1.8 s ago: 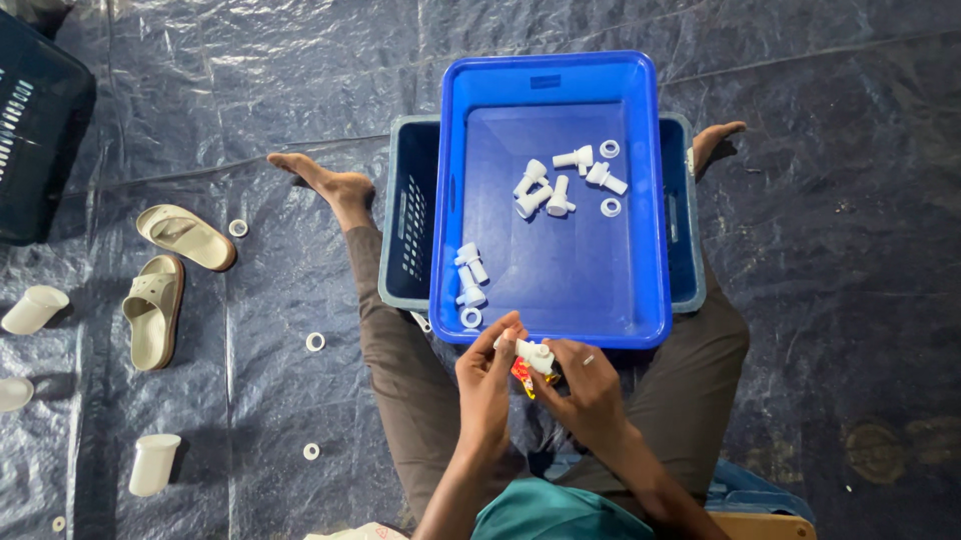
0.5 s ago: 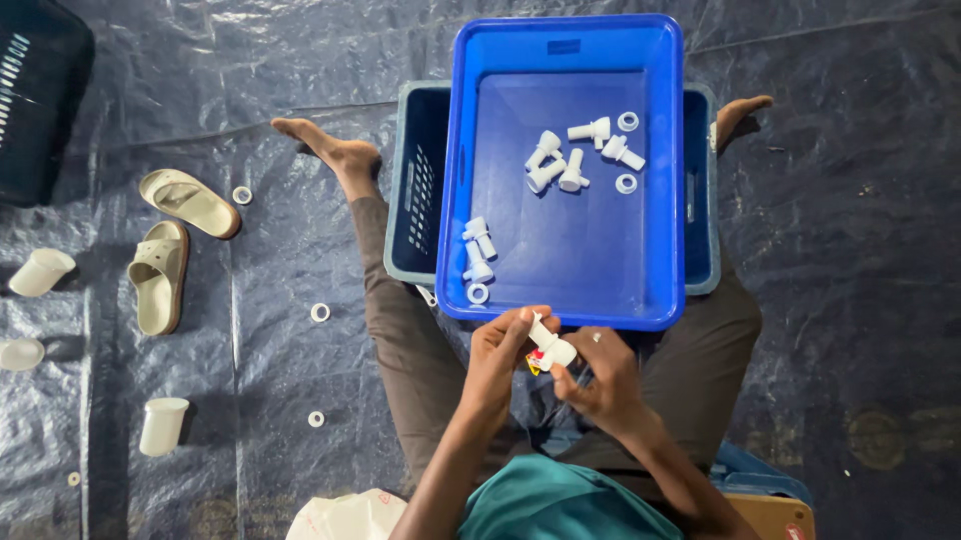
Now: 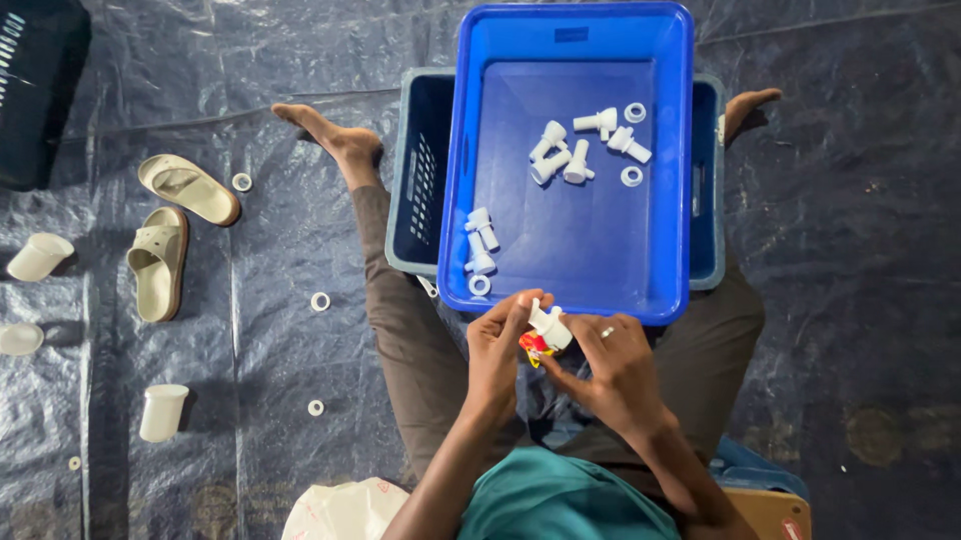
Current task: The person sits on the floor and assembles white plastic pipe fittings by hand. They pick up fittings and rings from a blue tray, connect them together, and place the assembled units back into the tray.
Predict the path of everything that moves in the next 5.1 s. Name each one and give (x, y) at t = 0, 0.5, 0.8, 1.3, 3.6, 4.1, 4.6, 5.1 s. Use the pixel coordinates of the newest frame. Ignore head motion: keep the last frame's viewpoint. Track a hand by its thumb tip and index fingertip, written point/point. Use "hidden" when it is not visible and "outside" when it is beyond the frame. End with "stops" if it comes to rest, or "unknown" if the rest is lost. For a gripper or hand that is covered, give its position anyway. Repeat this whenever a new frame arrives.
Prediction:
white plastic tap fitting with ring: (550, 326) (577, 351) (706, 290) hidden hidden hidden hidden hidden
white plastic tap fitting: (482, 226) (482, 226) (482, 226) (482, 226) hidden (512, 237) (636, 288) (682, 294)
left hand: (524, 302)/(542, 296) (558, 351)/(571, 323) (536, 321)/(544, 300) (488, 289)/(494, 279) unknown
right hand: (559, 371)/(567, 336) (588, 319)/(581, 359) (738, 297)/(704, 302) (647, 347)/(642, 353) (705, 514)/(718, 509) (743, 438)/(716, 408) (665, 310)/(634, 269) (714, 313)/(651, 290)

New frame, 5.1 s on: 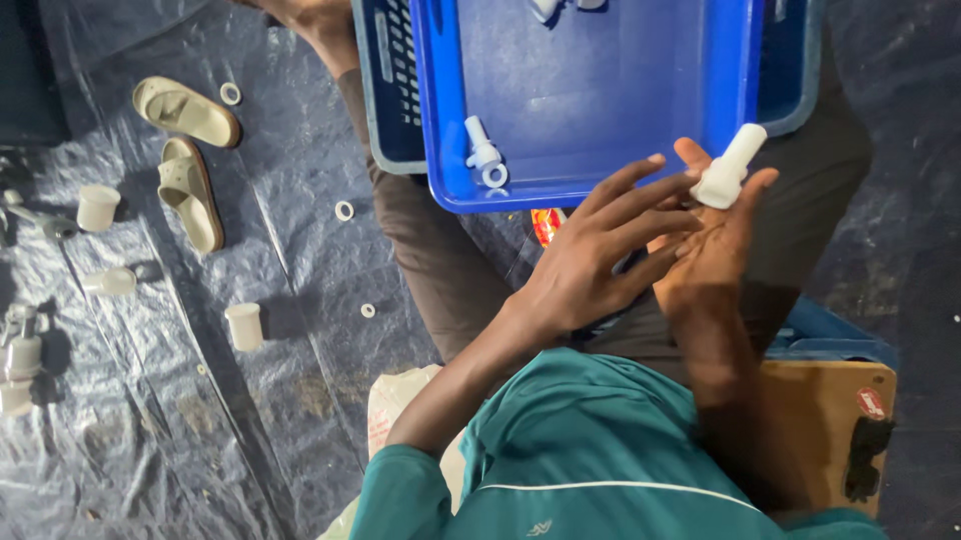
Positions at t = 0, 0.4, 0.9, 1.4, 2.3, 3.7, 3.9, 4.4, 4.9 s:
white plastic tap fitting: (728, 166) (836, 195) (833, 190) (766, 248) (504, 176) (543, 187) (550, 171) (526, 143) (522, 187)
white plastic ring nut: hidden hidden (726, 41) (700, 274) (442, 139) (515, 159) (504, 155) (483, 128) (485, 176)
left hand: (682, 253)/(696, 217) (693, 8)/outside (721, 54)/(728, 12) (683, 275)/(740, 235) (449, 173)/(441, 81) (509, 163)/(540, 107) (494, 145)/(527, 96) (493, 167)/(499, 97) (479, 195)/(459, 115)
right hand: (780, 185)/(694, 154) (845, 227)/(800, 161) (844, 207)/(834, 168) (782, 282)/(780, 220) (496, 227)/(456, 101) (550, 206)/(560, 94) (518, 184)/(590, 31) (549, 112)/(556, 19) (547, 139)/(555, 28)

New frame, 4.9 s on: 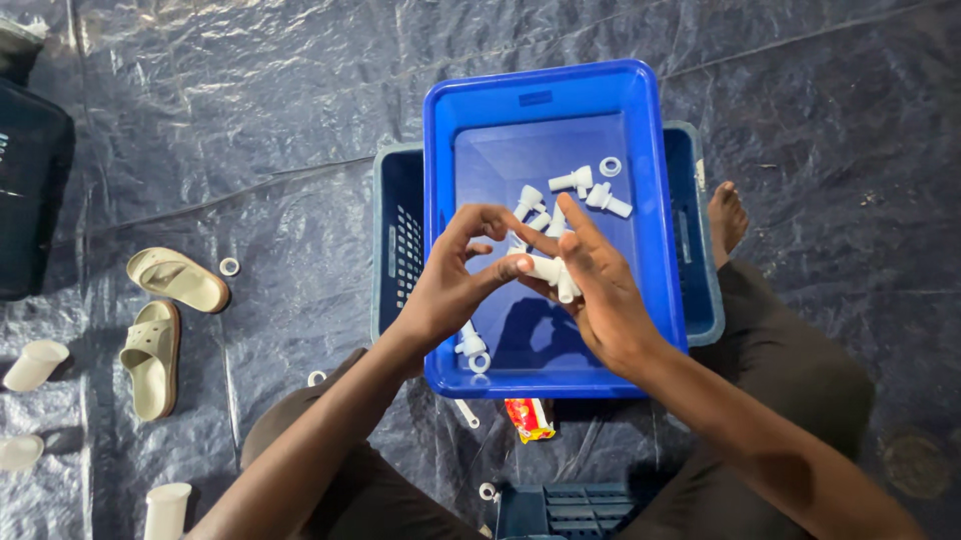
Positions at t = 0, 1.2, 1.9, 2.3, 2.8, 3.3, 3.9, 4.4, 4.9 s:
white plastic tap fitting: (551, 273) (553, 261) (537, 250) (545, 276) (548, 273) (550, 266) (558, 278) stops
white plastic ring nut: (527, 266) (518, 249) (503, 244) (518, 261) (522, 258) (523, 251) (532, 266) stops
left hand: (529, 268)/(514, 228) (514, 265)/(529, 234) (507, 255)/(510, 208) (510, 269)/(522, 246) (515, 271)/(529, 246) (521, 258)/(531, 239) (531, 275)/(541, 253) (526, 271)/(541, 237) (528, 270)/(540, 250)
right hand: (575, 233)/(564, 197) (579, 239)/(573, 179) (542, 298)/(575, 188) (546, 256)/(541, 225) (554, 252)/(551, 219) (556, 255)/(569, 197) (562, 253)/(578, 198) (566, 259)/(579, 200) (562, 278)/(581, 200)

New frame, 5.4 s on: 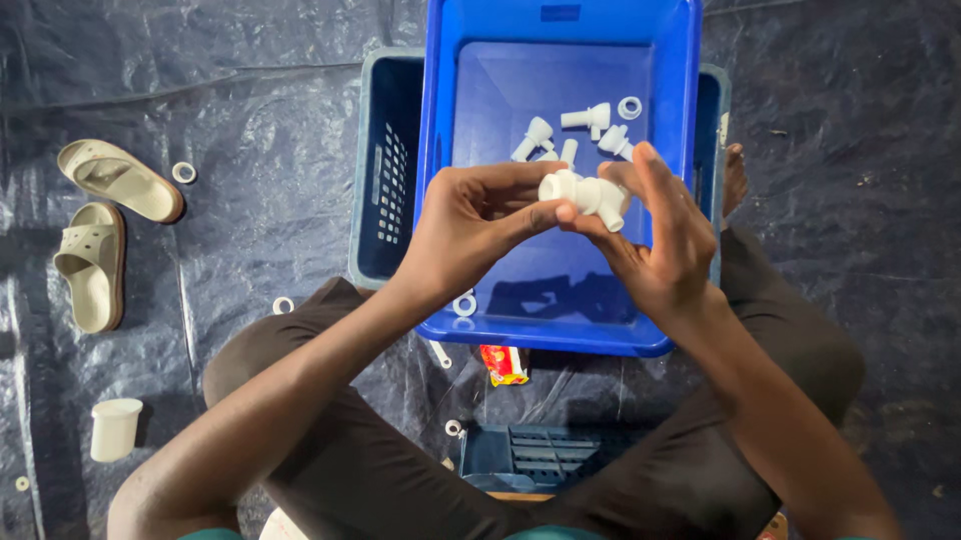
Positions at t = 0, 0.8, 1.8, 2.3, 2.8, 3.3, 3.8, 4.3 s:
white plastic tap fitting: (592, 197) (612, 220) hidden hidden hidden hidden hidden hidden
white plastic tap fitting: hidden hidden (465, 257) (503, 203) (518, 156) (535, 195) (565, 227) (582, 258)
white plastic ring nut: (557, 189) (579, 227) hidden hidden hidden hidden hidden hidden
white plastic ring nut: (464, 305) (464, 305) (464, 305) (464, 305) (470, 291) (578, 228) (671, 219) (678, 240)
left hand: (561, 213)/(563, 165) (548, 260)/(587, 213) (464, 242)/(482, 224) (490, 212)/(486, 191) (525, 158)/(508, 159) (540, 206)/(521, 167) (570, 242)/(570, 213) (569, 270)/(601, 240)
right hand: (567, 220)/(652, 139) (633, 160)/(597, 150) (679, 282)/(695, 259) (508, 286)/(493, 262) (500, 288)/(493, 274) (583, 242)/(589, 238) (595, 252)/(624, 225) (638, 244)/(593, 282)

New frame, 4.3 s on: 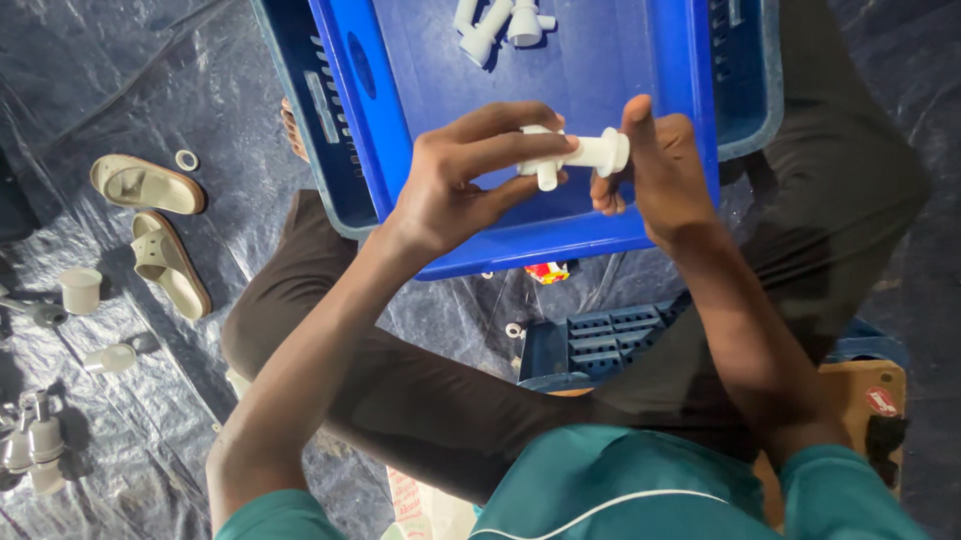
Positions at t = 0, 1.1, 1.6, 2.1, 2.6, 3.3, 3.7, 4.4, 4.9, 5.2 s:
white plastic tap fitting: (568, 153) (571, 125) (551, 131) (585, 127) (576, 143) (564, 111) (595, 111) (587, 116) (591, 141) (592, 154)
white plastic ring nut: (613, 152) (565, 145) (545, 191) (521, 144) (505, 168) (482, 146) (514, 146) (482, 160) (492, 194) (479, 227)
left hand: (542, 184)/(566, 136) (556, 160)/(557, 96) (540, 132)/(544, 113) (527, 112)/(561, 76) (533, 105)/(549, 70) (517, 69)/(536, 85) (536, 100)/(553, 75) (533, 103)/(547, 77) (548, 114)/(560, 91) (540, 140)/(565, 95)
right hand: (639, 110)/(598, 175) (582, 132)/(565, 110) (546, 183)/(574, 123) (604, 151)/(597, 87) (587, 155)/(602, 87) (576, 172)/(605, 105) (622, 131)/(594, 128) (577, 191)/(633, 102) (599, 170)/(611, 131) (633, 139)/(593, 157)

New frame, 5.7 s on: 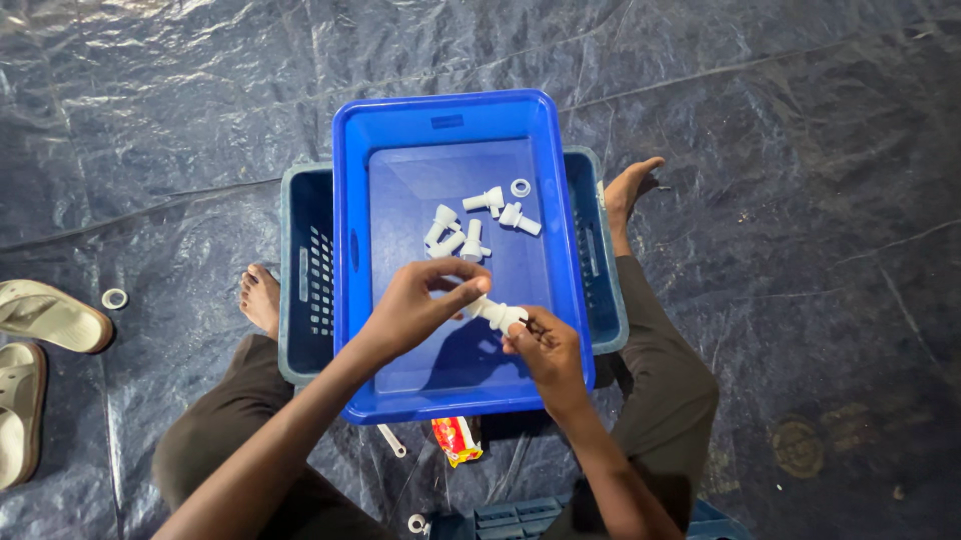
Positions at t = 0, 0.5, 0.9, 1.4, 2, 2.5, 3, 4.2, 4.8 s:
white plastic tap fitting: (500, 315) (493, 332) (502, 325) (507, 335) (542, 315) (603, 280) hidden hidden hidden
white plastic tap fitting: (446, 246) (446, 246) (446, 246) (446, 246) (446, 246) (446, 246) (431, 269) (420, 282) (403, 322)
white plastic ring nut: (476, 303) (478, 309) (487, 299) (490, 310) (521, 298) (613, 289) hidden hidden hidden
white plastic ring nut: (520, 187) (520, 187) (520, 187) (520, 187) (520, 187) (520, 187) (520, 187) (501, 232) (498, 293)
left hand: (482, 290)/(483, 290) (483, 295)/(489, 285) (493, 297)/(509, 295) (497, 312)/(514, 306) (488, 305)/(505, 287) (457, 298)/(457, 240) (452, 291)/(461, 265) (467, 272)/(472, 262) (476, 297)/(483, 285)
right hand: (514, 326)/(504, 321) (517, 330)/(489, 357) (489, 344)/(507, 332) (509, 358)/(504, 342) (562, 318)/(545, 334) (595, 287)/(614, 299) (537, 215)/(541, 196) (503, 239)/(506, 222) (512, 303)/(512, 279)

